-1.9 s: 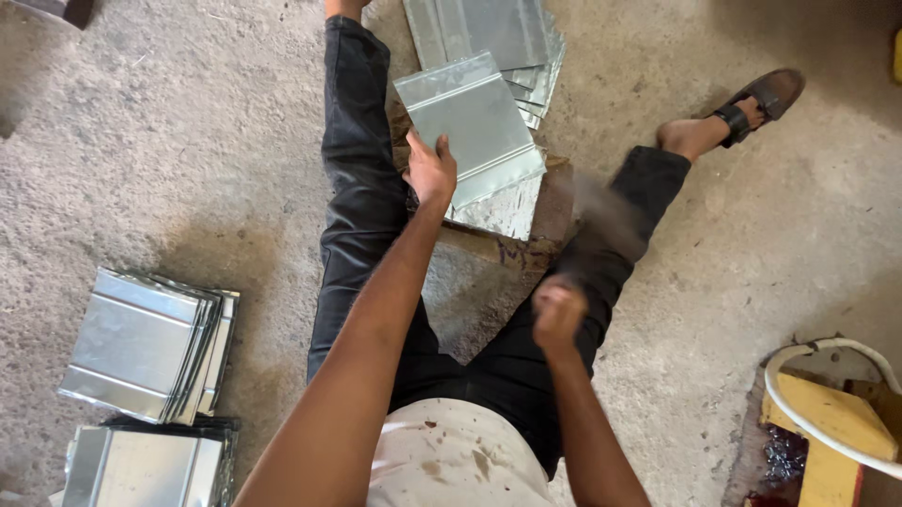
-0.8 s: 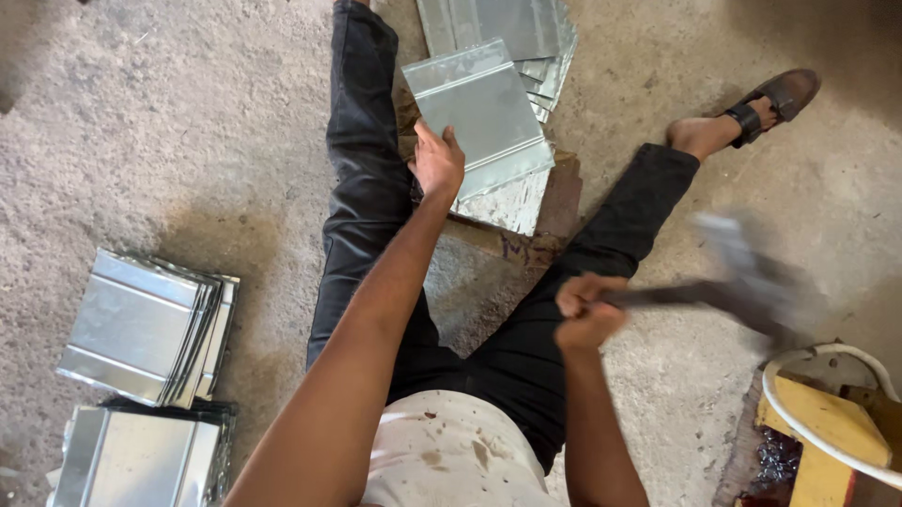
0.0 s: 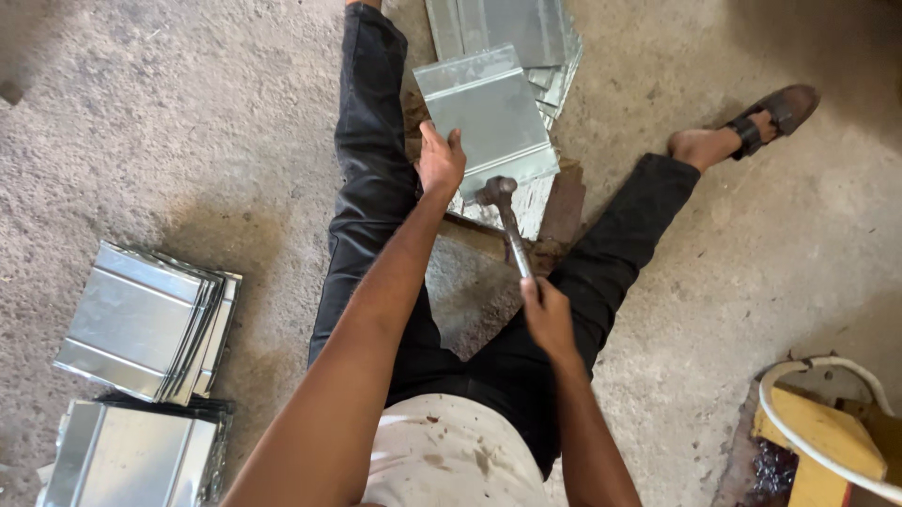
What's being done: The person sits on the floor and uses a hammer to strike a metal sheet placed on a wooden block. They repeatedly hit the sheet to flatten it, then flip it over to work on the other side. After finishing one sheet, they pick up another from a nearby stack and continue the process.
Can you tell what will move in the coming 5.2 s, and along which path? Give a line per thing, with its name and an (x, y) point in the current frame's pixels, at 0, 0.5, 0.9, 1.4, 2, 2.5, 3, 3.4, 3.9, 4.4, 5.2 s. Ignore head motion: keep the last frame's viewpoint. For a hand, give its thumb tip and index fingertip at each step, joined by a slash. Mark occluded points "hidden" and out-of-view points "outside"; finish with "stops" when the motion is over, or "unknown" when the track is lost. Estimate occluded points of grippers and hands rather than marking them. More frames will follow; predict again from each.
hammer: (514, 237) (574, 258) (603, 246) (533, 239) (500, 247) (528, 266) (531, 256) (538, 266) (537, 293) (547, 288) (565, 226)
ribbed metal sheet: (486, 123) (487, 125) (485, 127) (484, 128) (483, 120) (473, 137) (462, 115) (501, 156) (480, 169) (460, 179) (456, 202)
left hand: (458, 131)/(436, 126) (457, 134)/(437, 130) (455, 136)/(435, 132) (454, 135)/(434, 132) (452, 128)/(432, 125) (445, 152)/(419, 144) (460, 193)/(452, 167) (485, 210)/(499, 198) (435, 160)/(410, 154) (425, 181)/(388, 154) (422, 201)/(392, 167)
right hand: (534, 280)/(533, 286) (550, 296)/(542, 300) (568, 287)/(551, 294) (542, 277)/(534, 284) (514, 291)/(512, 299) (527, 301)/(513, 318) (526, 291)/(510, 298) (531, 295)/(517, 304) (537, 303)/(517, 303) (529, 296)/(527, 294) (564, 245)/(544, 246)

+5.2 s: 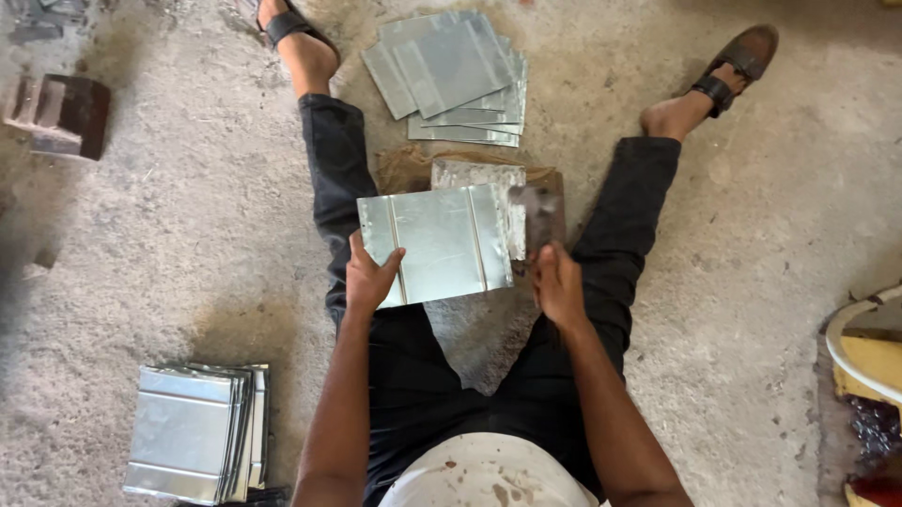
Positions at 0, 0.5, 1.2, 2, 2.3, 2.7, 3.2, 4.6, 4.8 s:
hammer: (544, 237) (539, 226) (531, 229) (531, 251) (530, 249) (520, 251) (532, 257) (514, 295) (480, 285)
ribbed metal sheet: (434, 245) (435, 246) (430, 243) (428, 226) (423, 221) (422, 215) (423, 214) (402, 213) (377, 209)
left hand: (402, 253)/(368, 231) (403, 249)/(368, 230) (401, 247)/(364, 228) (383, 235)/(358, 214) (379, 234)/(357, 214) (378, 232)/(353, 214) (379, 232)/(356, 217) (362, 229)/(325, 213) (386, 216)/(352, 196)
right hand: (546, 255)/(533, 260) (536, 228)/(533, 243) (535, 232)/(534, 247) (525, 248)/(521, 259) (526, 248)/(527, 255) (531, 248)/(531, 264) (536, 275)/(534, 291) (499, 284)/(509, 270) (463, 283)/(483, 263)

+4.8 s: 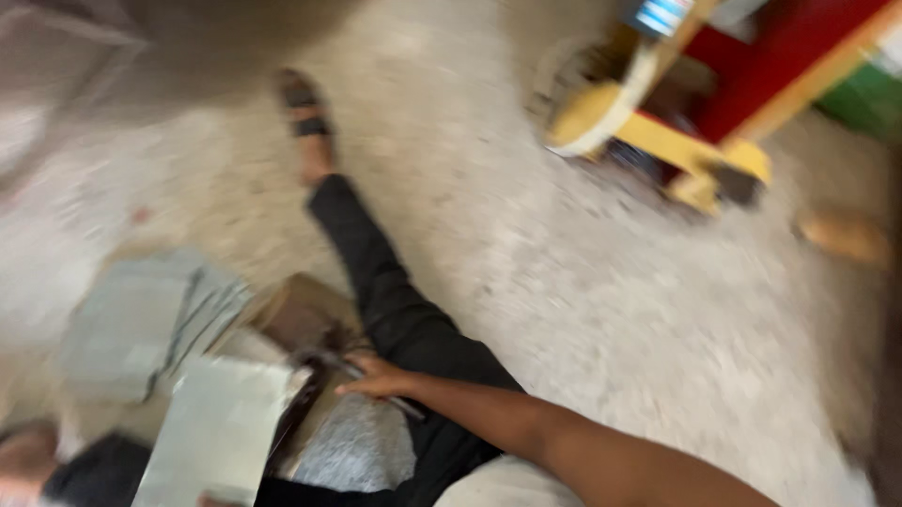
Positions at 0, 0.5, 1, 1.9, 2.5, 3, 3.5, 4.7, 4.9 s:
hammer: (355, 372) (340, 376) (323, 380) (370, 356) (380, 344) (370, 359) (365, 356) (359, 253) (517, 302)
ribbed metal sheet: (218, 434) hidden hidden (223, 399) (233, 400) (231, 393) (238, 390) (244, 388) (250, 389)
right hand: (337, 390)/(343, 354) (351, 474)/(353, 434) (329, 431)/(331, 396) (363, 370)/(362, 345) (379, 352)/(377, 346) (388, 368)/(405, 385) (392, 368)/(411, 384) (399, 323)/(390, 338) (442, 323)/(426, 321)

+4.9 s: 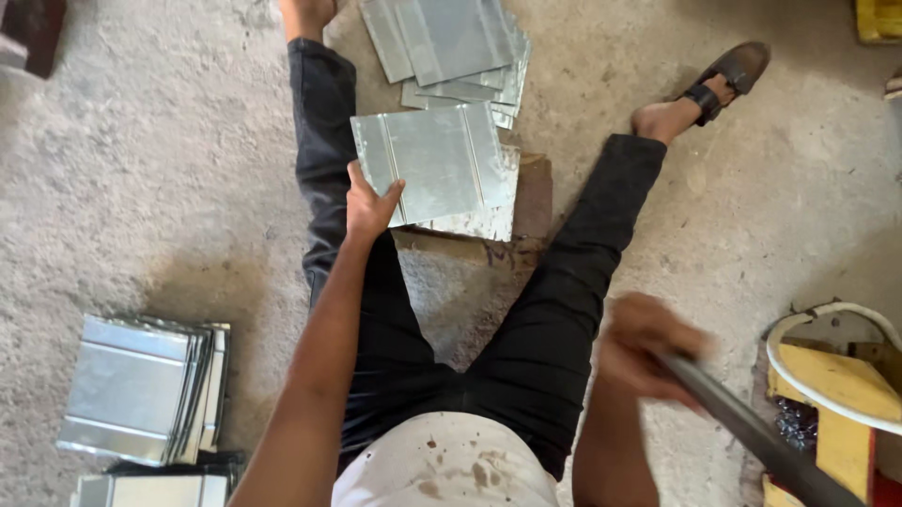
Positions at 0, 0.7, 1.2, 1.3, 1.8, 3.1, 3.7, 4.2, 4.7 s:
hammer: (761, 437) (689, 375) (814, 365) (785, 409) (728, 253) (660, 198) (559, 220) (545, 250) (788, 399)
ribbed metal sheet: (430, 165) (423, 165) (428, 169) (429, 170) (429, 171) (433, 178) (438, 181) (440, 185) (440, 192)
left hand: (399, 179)/(367, 160) (396, 184)/(363, 166) (399, 187)/(368, 168) (400, 187)/(369, 169) (400, 187)/(368, 168) (404, 195)/(371, 175) (410, 196)/(375, 180) (412, 193)/(376, 181) (412, 200)/(375, 190)
right hand: (671, 360)/(643, 334) (625, 336)/(604, 327) (738, 371)/(678, 331) (691, 371)/(648, 327) (655, 308)/(618, 311) (633, 284)/(598, 288) (570, 277)/(551, 295) (546, 289)/(539, 292) (692, 360)/(669, 314)

